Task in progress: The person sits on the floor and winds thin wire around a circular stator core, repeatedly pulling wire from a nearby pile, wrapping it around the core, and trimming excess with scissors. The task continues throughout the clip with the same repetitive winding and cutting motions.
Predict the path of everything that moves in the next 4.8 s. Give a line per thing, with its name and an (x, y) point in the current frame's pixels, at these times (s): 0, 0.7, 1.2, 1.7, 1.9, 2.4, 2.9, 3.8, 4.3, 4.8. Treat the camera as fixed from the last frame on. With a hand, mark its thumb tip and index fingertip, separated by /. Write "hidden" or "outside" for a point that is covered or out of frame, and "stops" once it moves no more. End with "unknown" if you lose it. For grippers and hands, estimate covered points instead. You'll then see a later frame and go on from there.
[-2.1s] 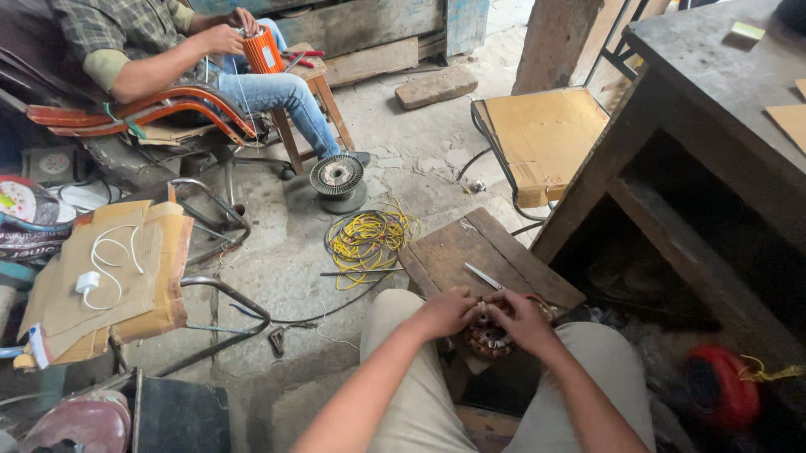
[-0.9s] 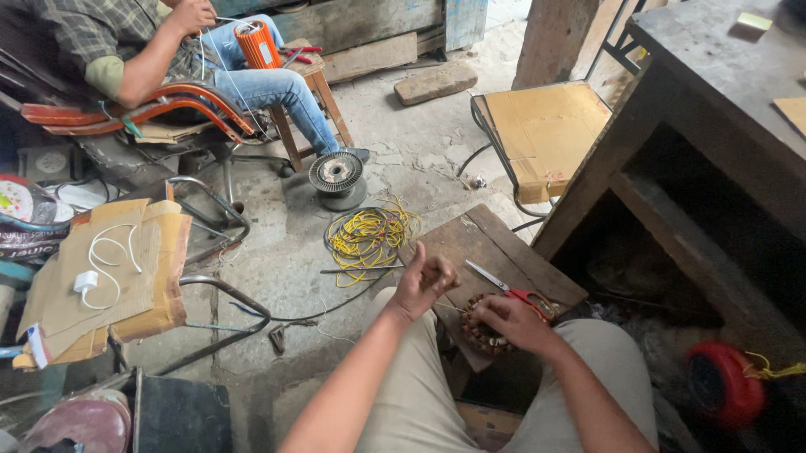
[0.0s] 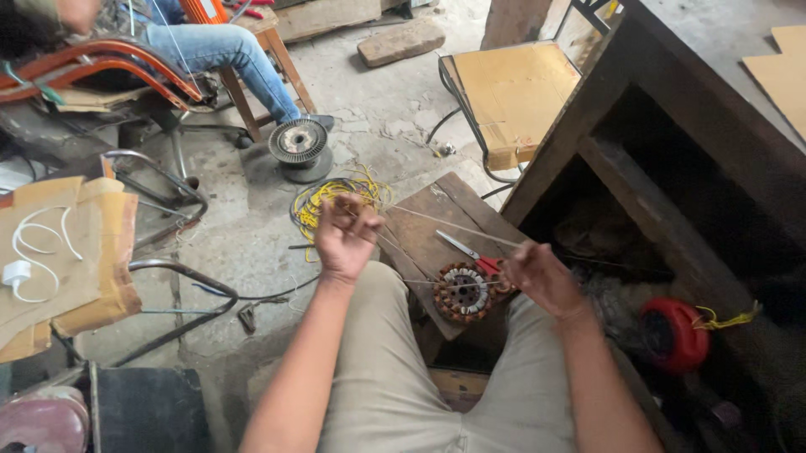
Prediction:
thin pale winding thread: (447, 224) (319, 218) (375, 272) (416, 281) (421, 284) (443, 289) (423, 278) (463, 271) (450, 281) (461, 274)
left hand: (320, 195)/(344, 196) (172, 122)/(176, 110) (228, 240)/(196, 233) (268, 258)/(245, 256) (286, 260)/(264, 261) (438, 323)/(437, 293) (389, 251)/(395, 241) (452, 281)/(460, 276) (448, 268)/(444, 260) (450, 278)/(453, 268)
right hand: (542, 240)/(512, 260) (640, 268)/(635, 288) (458, 308)/(462, 257) (458, 330)/(447, 274) (467, 338)/(446, 280) (467, 337)/(449, 275) (468, 331)/(464, 256) (471, 278)/(471, 267) (468, 291)/(471, 283) (467, 273)/(472, 270)

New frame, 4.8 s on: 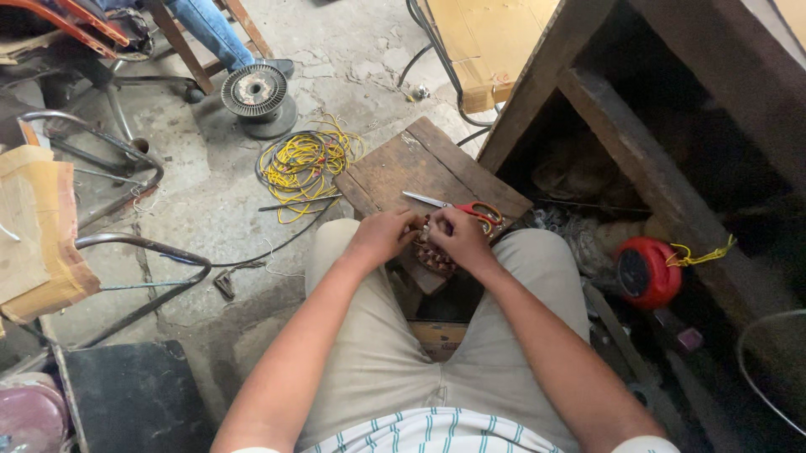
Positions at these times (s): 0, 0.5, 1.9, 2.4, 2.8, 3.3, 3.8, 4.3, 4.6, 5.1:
thin pale winding thread: (424, 229) (424, 227) (436, 220) (409, 232) (427, 215) (426, 188) (423, 182) (412, 190) (418, 174) (417, 172)
left hand: (414, 234)/(416, 224) (418, 241)/(414, 228) (431, 239)/(433, 224) (406, 194)/(410, 201) (416, 205)/(424, 217) (352, 177)/(374, 204) (301, 171)/(335, 186) (280, 174)/(305, 171) (281, 166)/(308, 159) (274, 168)/(302, 160)
right hand: (431, 228)/(436, 224) (431, 233)/(433, 226) (436, 220)/(438, 213) (427, 231)/(433, 223) (447, 210)/(439, 208) (498, 199)/(472, 205) (521, 196)/(491, 200) (493, 210)/(471, 223) (507, 198)/(480, 193) (520, 196)/(488, 190)

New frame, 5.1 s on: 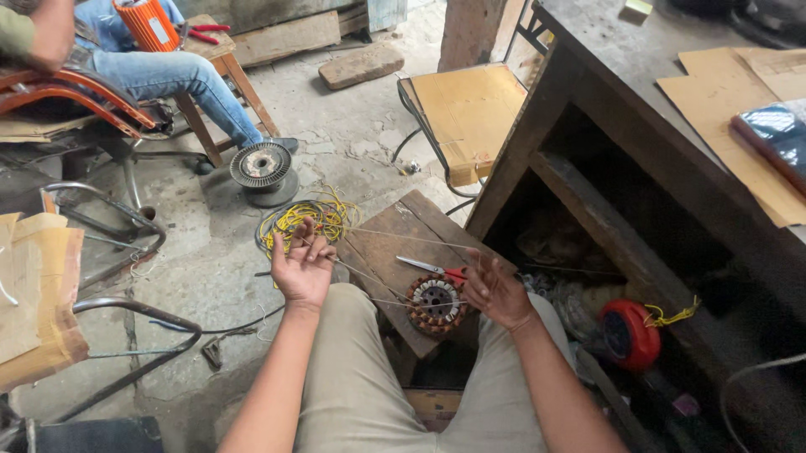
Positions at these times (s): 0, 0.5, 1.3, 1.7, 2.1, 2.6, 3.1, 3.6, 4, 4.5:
thin pale winding thread: (405, 238) (405, 247) (415, 237) (425, 243) (383, 295) (400, 299) (382, 294) (422, 285) stops
left hand: (274, 233)/(301, 226) (266, 239)/(292, 234) (254, 242)/(280, 232) (173, 263)/(189, 247) (162, 305)/(154, 317) (381, 292)/(386, 287) (332, 264)/(340, 253) (409, 299)/(422, 292) (415, 298)/(412, 289) (416, 299)/(424, 289)
right hand: (500, 260)/(471, 254) (508, 284)/(467, 267) (579, 276)/(506, 249) (611, 241)/(590, 231) (444, 286)/(443, 278) (422, 302)/(425, 298) (418, 303)/(426, 297) (433, 288)/(434, 282) stops

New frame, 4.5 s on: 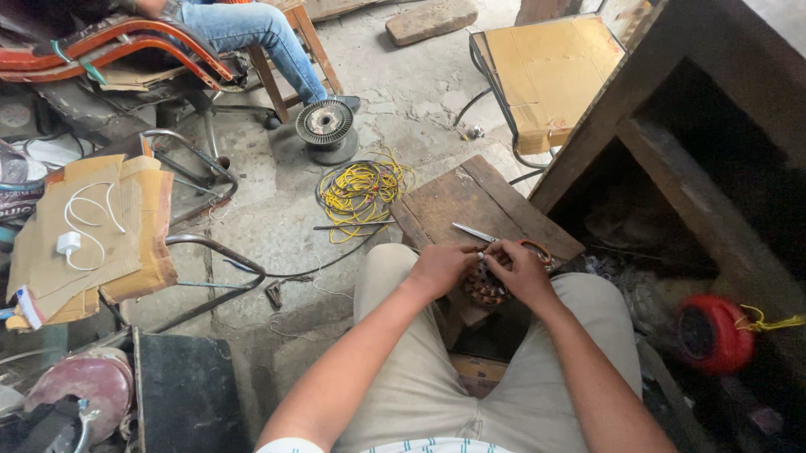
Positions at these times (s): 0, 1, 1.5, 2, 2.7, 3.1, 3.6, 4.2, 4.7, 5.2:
thin pale winding thread: (480, 254) (479, 255) (477, 247) (439, 263) (465, 228) (440, 227) (428, 224) (420, 213) (330, 198) (436, 256)
left hand: (472, 266)/(481, 257) (483, 258)/(476, 262) (474, 250)/(471, 248) (420, 210)/(428, 202) (425, 213)/(439, 208) (359, 185)/(374, 171) (304, 176)/(323, 165) (263, 170)/(280, 156) (200, 116)/(212, 103) (365, 250)/(353, 239)
right hand: (487, 260)/(489, 254) (480, 275)/(482, 261) (486, 254)/(490, 232) (476, 276)/(476, 260) (503, 252)/(489, 240) (492, 263)/(487, 269) (502, 269)/(499, 276) (552, 266)/(545, 277) (651, 218)/(675, 178) (564, 332)/(519, 324)

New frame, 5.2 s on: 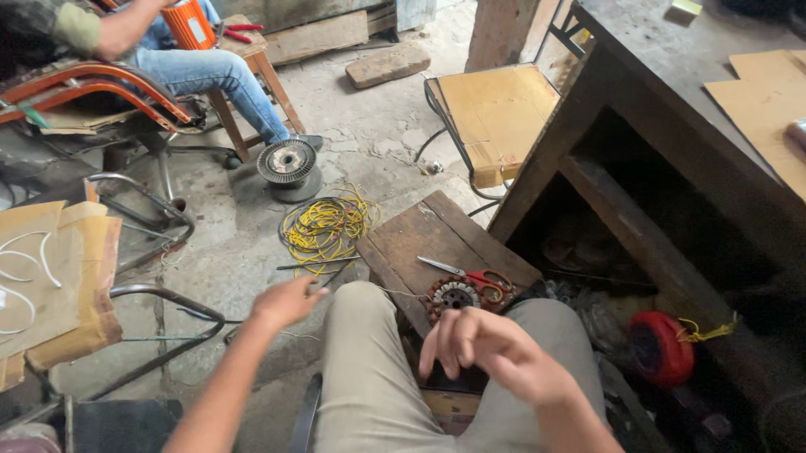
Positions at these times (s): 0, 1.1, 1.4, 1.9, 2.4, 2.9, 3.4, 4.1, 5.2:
thin pale winding thread: (397, 293) (417, 296) stops
left hand: (324, 293)/(313, 282) (407, 288)/(398, 277) (416, 310)/(419, 291) (412, 306)/(413, 298) (412, 308)/(414, 298) (411, 305)/(414, 298) (413, 304)/(411, 296) stops
right hand: (503, 363)/(467, 357) (675, 441)/(706, 343) (696, 421)/(601, 239) (435, 307)/(433, 293) (441, 310)/(440, 300) (447, 302)/(451, 295) (442, 310)/(447, 304) stops

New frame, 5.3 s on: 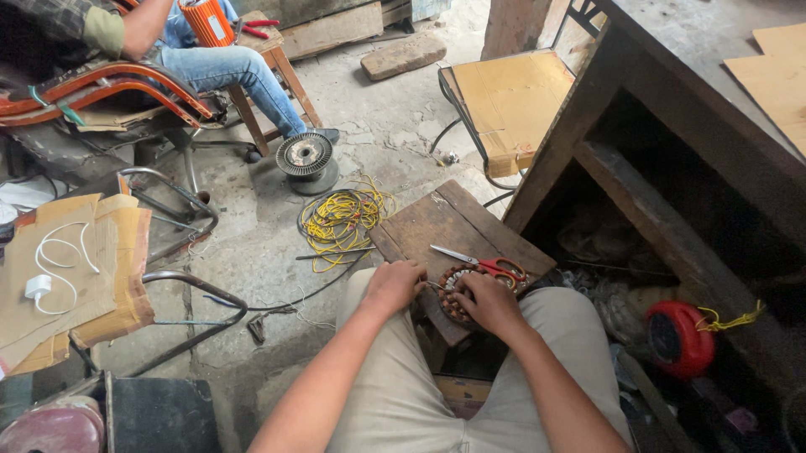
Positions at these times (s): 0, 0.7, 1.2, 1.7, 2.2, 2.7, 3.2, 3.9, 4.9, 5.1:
thin pale winding thread: (437, 287) (436, 286) (440, 286) (450, 281) (448, 280) (450, 283) (450, 273) (453, 260) (409, 219) (507, 197)
left hand: (424, 287)/(421, 281) (429, 290)/(433, 277) (432, 290)/(435, 282) (444, 291)/(442, 281) (443, 293)/(444, 278) (451, 298)/(443, 284) (447, 278)/(449, 270) (422, 257)/(431, 279) (304, 120)/(327, 147) (234, 88)/(250, 119)
right hand: (456, 297)/(462, 292) (455, 300)/(458, 293) (456, 296)/(458, 288) (450, 295)/(459, 290) (454, 290)/(456, 280) (455, 289)/(458, 281) (452, 281)/(455, 261) (507, 261)/(490, 264) (458, 293)/(456, 303) (670, 273)/(650, 292)

